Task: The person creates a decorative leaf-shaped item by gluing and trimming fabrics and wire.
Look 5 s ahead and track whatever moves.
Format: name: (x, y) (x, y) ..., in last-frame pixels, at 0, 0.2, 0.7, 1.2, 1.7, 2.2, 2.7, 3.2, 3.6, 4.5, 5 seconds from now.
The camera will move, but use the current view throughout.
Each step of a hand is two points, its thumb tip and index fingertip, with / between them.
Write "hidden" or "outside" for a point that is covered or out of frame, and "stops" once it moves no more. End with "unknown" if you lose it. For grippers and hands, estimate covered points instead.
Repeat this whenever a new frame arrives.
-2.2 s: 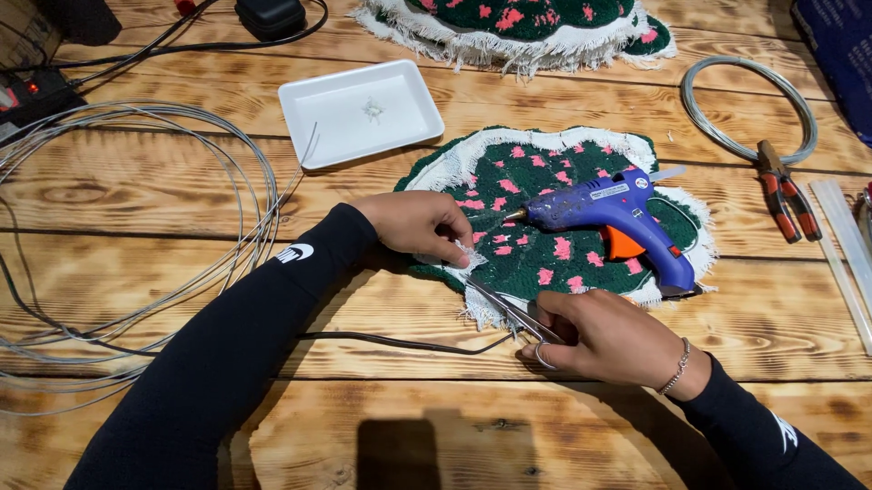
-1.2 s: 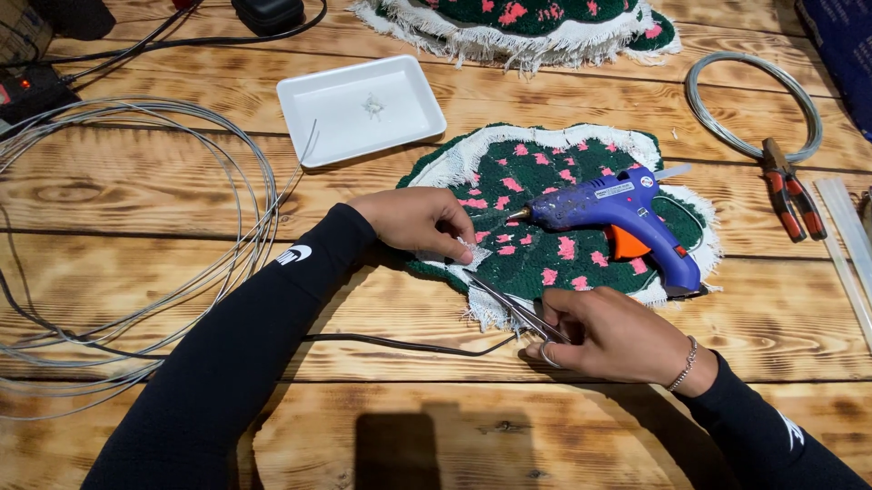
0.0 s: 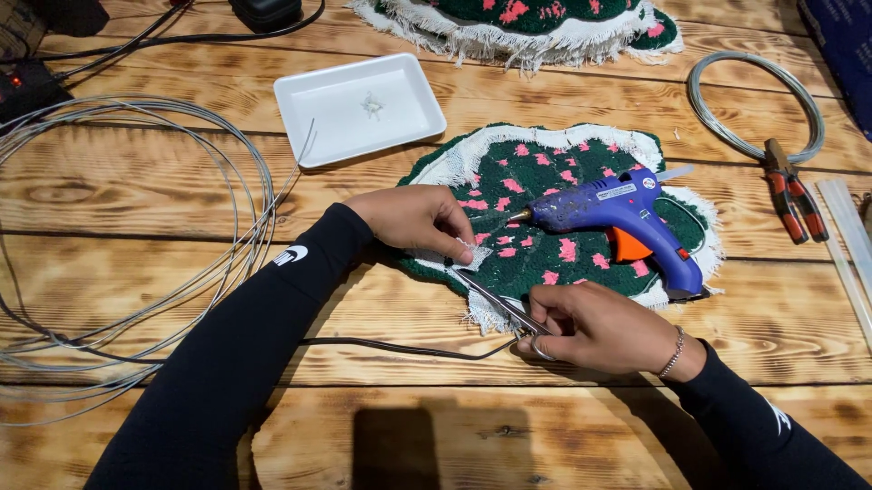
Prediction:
small steel scissors: (507, 308) (507, 305) (510, 300) (522, 273) (528, 283) (530, 280) (526, 287) (533, 285) (534, 284) (527, 283) (520, 284)
small white fabric scrap: (476, 255) (477, 253) (474, 222) (359, 102) stops
left hand: (467, 261)/(467, 260) (469, 259)/(467, 258) (469, 231)/(470, 230) (381, 112)/(368, 80) (439, 247)/(448, 238) (438, 193)/(431, 190) (392, 110)/(372, 120) (436, 259)/(448, 253) (443, 259)/(439, 255) (361, 114)/(355, 110) (429, 235)/(429, 221)
right hand: (523, 351)/(552, 332) (525, 348)/(555, 332) (525, 346)/(556, 330) (544, 312)/(562, 297) (539, 333)/(567, 305) (541, 327)/(571, 300) (542, 334)/(564, 307) (541, 342)/(571, 315) (541, 341)/(571, 316) (539, 339)/(561, 311) (538, 333)/(559, 300)

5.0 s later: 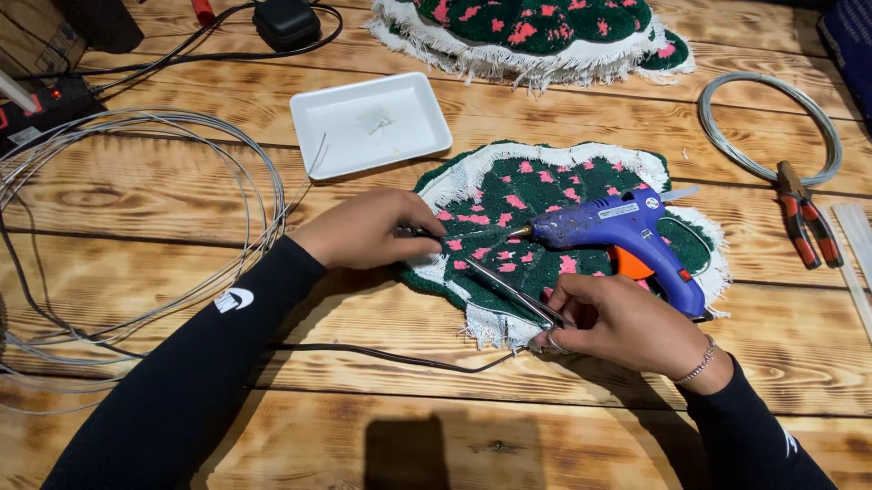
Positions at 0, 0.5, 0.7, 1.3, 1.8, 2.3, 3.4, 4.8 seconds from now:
small steel scissors: (522, 297) (529, 295) (542, 285) (553, 298) (519, 282) (540, 278) (493, 213) (500, 228)
black power strip with red sockets: (41, 117) (41, 117) (41, 117) (41, 117) (41, 117) (41, 117) (9, 146) (77, 251)
black glue gun power cord: (402, 358) (402, 358) (402, 358) (319, 338) (374, 368) (387, 377) (407, 435) (407, 435)
left hand: (433, 246)/(434, 233) (427, 298)/(437, 248) (440, 296)/(443, 246) (467, 354)/(461, 338) (526, 413)/(532, 406) (599, 433)/(603, 414) outside (249, 206)/(250, 195)
right hand: (538, 345)/(560, 314) (548, 349)/(563, 322) (560, 339)/(575, 320) (585, 330)/(595, 302) (565, 319)/(573, 294) (564, 323)/(576, 297) (476, 265)/(494, 253) (504, 287)/(514, 275)

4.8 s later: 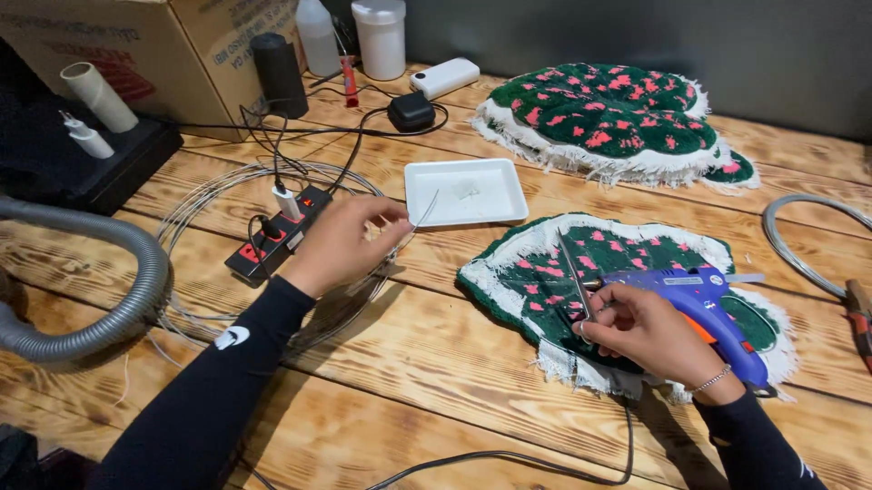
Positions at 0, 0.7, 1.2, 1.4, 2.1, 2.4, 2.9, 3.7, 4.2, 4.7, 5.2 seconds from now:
small steel scissors: (579, 286) (561, 302) (578, 311) stops
large loose coil of wire: (272, 259) (272, 259) (280, 256) (280, 255) (374, 241) (506, 210) (837, 107) (828, 176) (817, 176) stops
black power strip with red sockets: (281, 234) (281, 234) (279, 227) (279, 224) (237, 176) (252, 196) (272, 229) stops
left hand: (404, 222)/(400, 217) (448, 246)/(435, 248) (264, 272)/(231, 211) (268, 263)/(232, 206) (229, 217)/(174, 161) (244, 231)/(196, 182) (228, 259)/(215, 201) (595, 253)/(601, 221) (593, 241)/(590, 217) (508, 202)/(502, 190) (500, 201)/(492, 191)
right hand: (585, 330)/(594, 322) (584, 333)/(591, 317) (376, 257)/(421, 276) (359, 252)/(398, 254) (477, 143)/(466, 158) (642, 92)/(631, 110) outside outside (759, 251)/(761, 250) (719, 221)/(720, 221) (577, 194)/(581, 193)

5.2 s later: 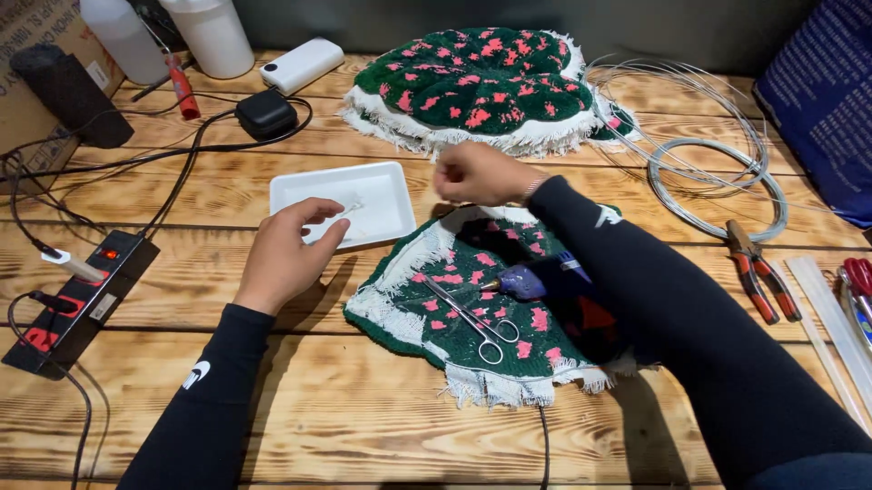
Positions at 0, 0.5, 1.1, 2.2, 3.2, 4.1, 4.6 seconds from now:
small steel scissors: (471, 318) (471, 318) (471, 318) (485, 346) (259, 332) (202, 432) (202, 432)
blue hot glue gun: (548, 280) (548, 280) (581, 275) (621, 267) (602, 272) (572, 293) (568, 308)
left hand: (345, 223)/(338, 210) (347, 228)/(343, 227) (410, 267)/(397, 272) (456, 328)/(476, 315) (250, 324)/(253, 308) (442, 411)/(442, 398) (455, 410)/(459, 398)
right hand: (442, 191)/(448, 188) (411, 188)/(416, 189) (605, 297)/(623, 282) (655, 301)/(637, 306) (633, 308)/(600, 302) (609, 321)/(573, 309) (599, 325)/(571, 333)

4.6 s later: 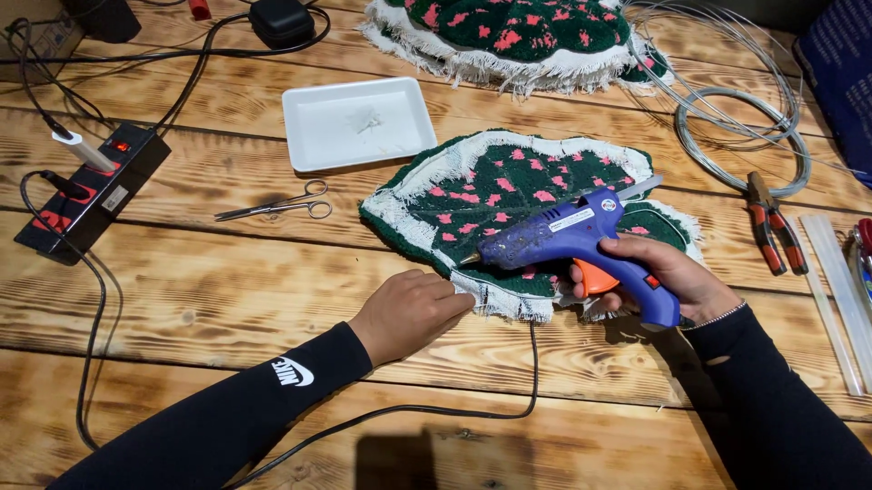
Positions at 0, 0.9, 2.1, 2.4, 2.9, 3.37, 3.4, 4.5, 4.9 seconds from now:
blue hot glue gun: (576, 237) (590, 219) (596, 213) (600, 215) (601, 228) (590, 244) (589, 244) (591, 206) (598, 203)
left hand: (461, 315)/(465, 305) (468, 247)/(470, 238) (358, 129)/(358, 127) (342, 130)/(337, 130) (372, 166)/(362, 179) (463, 293)/(432, 286) (464, 293)/(433, 286) (450, 278)/(442, 246) (451, 273)/(445, 244)
right hand: (606, 247)/(578, 257) (628, 228)/(582, 237) (637, 226)/(587, 230) (638, 228)/(589, 233) (632, 244)/(586, 247) (609, 242)/(586, 275) (610, 242)/(586, 274) (615, 206)/(629, 219) (505, 289)/(509, 276)

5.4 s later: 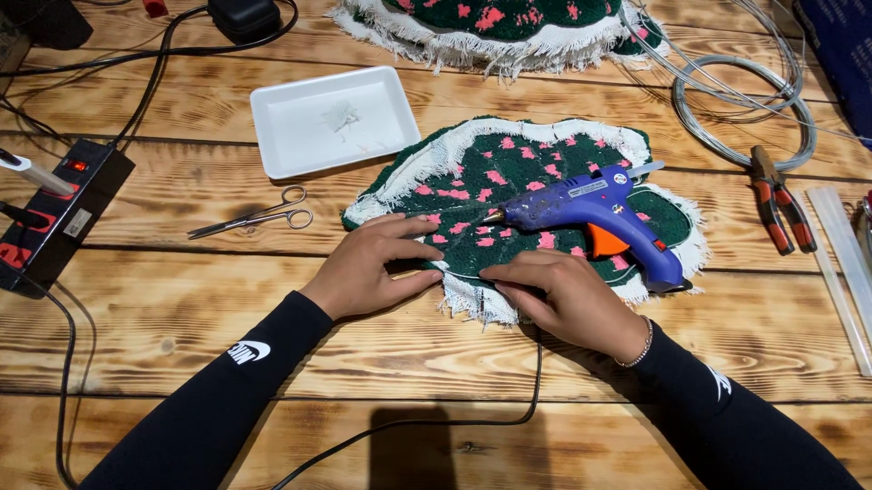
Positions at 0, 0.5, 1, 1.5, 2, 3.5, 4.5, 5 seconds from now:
left hand: (437, 284)/(437, 259) (438, 273)/(436, 260) (441, 277)/(434, 262) (442, 275)/(435, 264) (441, 278)/(437, 269) (448, 285)/(433, 278) (444, 300)/(448, 287) (437, 301)/(453, 289)
right hand: (505, 294)/(484, 275) (502, 289)/(487, 272) (470, 283)/(479, 279) (462, 280)/(486, 280) (462, 276)/(493, 278) (501, 308)/(470, 300) (514, 321)/(497, 300) (530, 312)/(506, 297)

